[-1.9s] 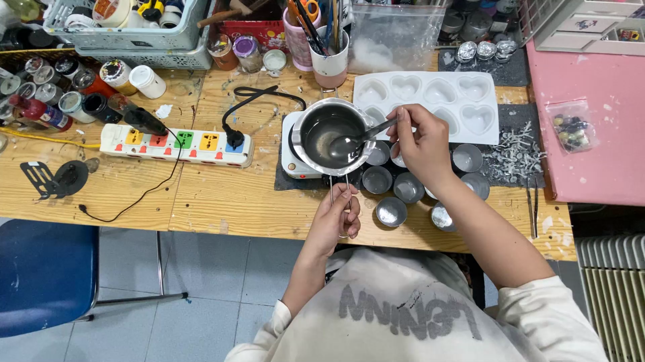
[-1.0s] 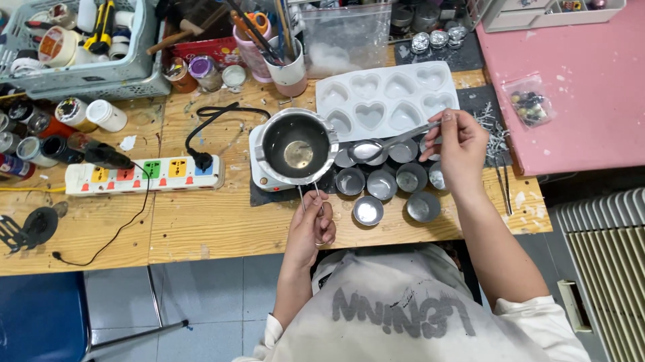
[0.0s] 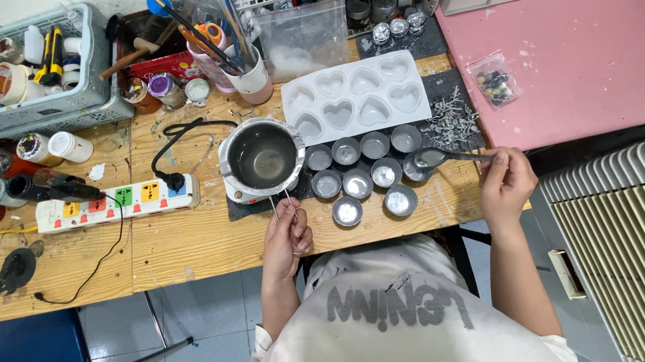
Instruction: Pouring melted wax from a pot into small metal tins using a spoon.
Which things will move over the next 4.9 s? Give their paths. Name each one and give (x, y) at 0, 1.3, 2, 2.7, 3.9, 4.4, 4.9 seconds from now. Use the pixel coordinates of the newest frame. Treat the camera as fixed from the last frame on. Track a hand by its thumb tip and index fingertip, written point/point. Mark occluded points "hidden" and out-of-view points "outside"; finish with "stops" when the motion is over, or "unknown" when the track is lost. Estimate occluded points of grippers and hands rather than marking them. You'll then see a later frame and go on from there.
metal spoon: (459, 156) (291, 155) (324, 143) (377, 181) (301, 146) (297, 152) (324, 137)
right hand: (502, 150)/(490, 154) (313, 134)/(308, 137) (359, 102)/(350, 114) (412, 151)/(402, 160) (333, 134)/(326, 137) (323, 115)/(317, 127) (361, 97)/(353, 109)

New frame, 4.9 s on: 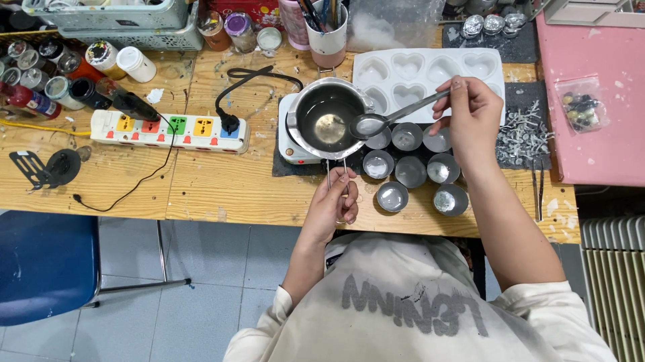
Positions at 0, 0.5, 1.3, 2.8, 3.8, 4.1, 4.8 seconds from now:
metal spoon: (400, 113) (460, 140) (503, 187) (372, 123) (436, 168) (436, 172) (506, 183)
right hand: (456, 79)/(440, 91) (526, 119)/(509, 125) (564, 185)/(546, 188) (417, 96)/(404, 105) (490, 143)/(474, 152) (484, 155)/(470, 160) (576, 170)/(550, 179)

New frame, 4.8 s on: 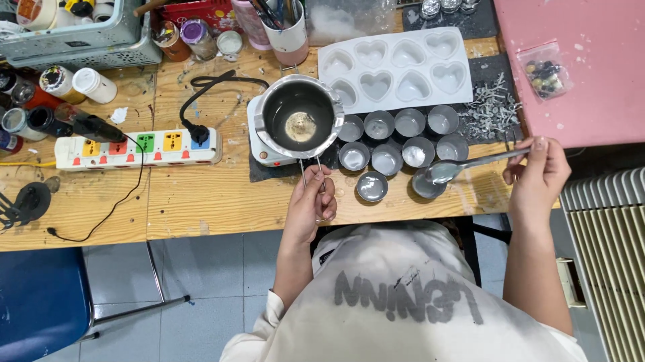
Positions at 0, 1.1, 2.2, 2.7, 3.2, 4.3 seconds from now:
metal spoon: (478, 161) (435, 94) (377, 113) (425, 138) (427, 136) (359, 105)
right hand: (542, 139)/(519, 151) (516, 81)/(495, 92) (430, 74)/(415, 85) (473, 111)/(459, 121) (471, 122)/(461, 132) (407, 65)/(392, 79)

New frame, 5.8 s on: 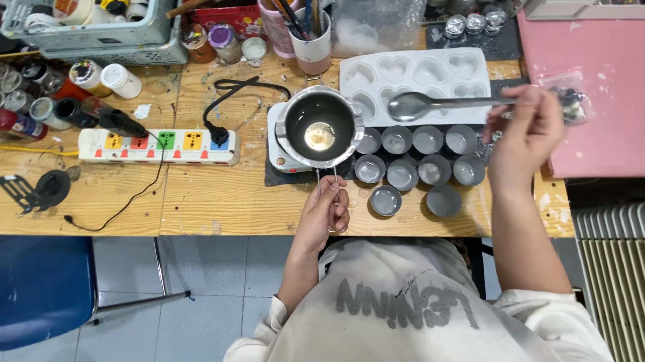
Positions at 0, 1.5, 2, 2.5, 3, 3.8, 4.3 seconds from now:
metal spoon: (453, 103) (385, 86) (404, 86) (391, 90) (382, 65) (346, 105) (393, 84)
steel melting pot with wire handle: (319, 127) (308, 115) stops
left hand: (334, 184)/(343, 187) (326, 169)/(334, 172) stops
right hand: (528, 91)/(507, 99) (439, 50)/(424, 61) (447, 61)/(434, 69) (418, 83)/(410, 86) (439, 47)/(425, 52) (384, 66)/(372, 79) (448, 46)/(432, 60)

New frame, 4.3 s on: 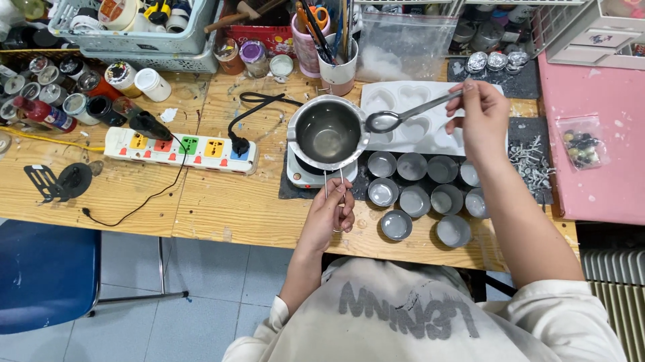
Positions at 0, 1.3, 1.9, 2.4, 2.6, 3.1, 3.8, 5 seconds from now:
metal spoon: (413, 112) (416, 100) (363, 127) (417, 111) (448, 111) (453, 115) (360, 129) (405, 116)
right hand: (469, 82)/(453, 92) (479, 90)/(462, 96) (405, 93)/(392, 104) (473, 82)/(456, 92) (503, 90)/(487, 98) (491, 108)/(482, 114) (393, 104)/(385, 111) (435, 109)/(426, 111)

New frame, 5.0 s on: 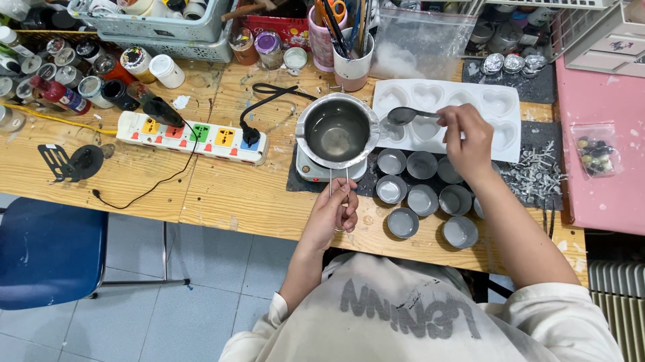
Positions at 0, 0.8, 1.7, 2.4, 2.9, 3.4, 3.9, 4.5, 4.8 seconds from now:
metal spoon: (422, 115) (367, 133) (391, 152) stops
steel melting pot with wire handle: (337, 130) (338, 129) (357, 128) stops
left hand: (346, 185)/(353, 189) (340, 184)/(352, 183) (359, 201)/(384, 204) (335, 196)/(353, 200) (426, 201)/(435, 203) (526, 187)/(532, 186) (524, 188)/(528, 188) (525, 174)/(524, 170) (507, 176)/(508, 166)
right hand: (452, 110)/(443, 112) (395, 156)/(378, 147) (516, 189)/(525, 174) (522, 195)/(524, 185) (556, 202)/(564, 200) (531, 199)/(542, 197) (536, 199)/(546, 201) (514, 185)/(520, 172) (499, 179)/(506, 166)

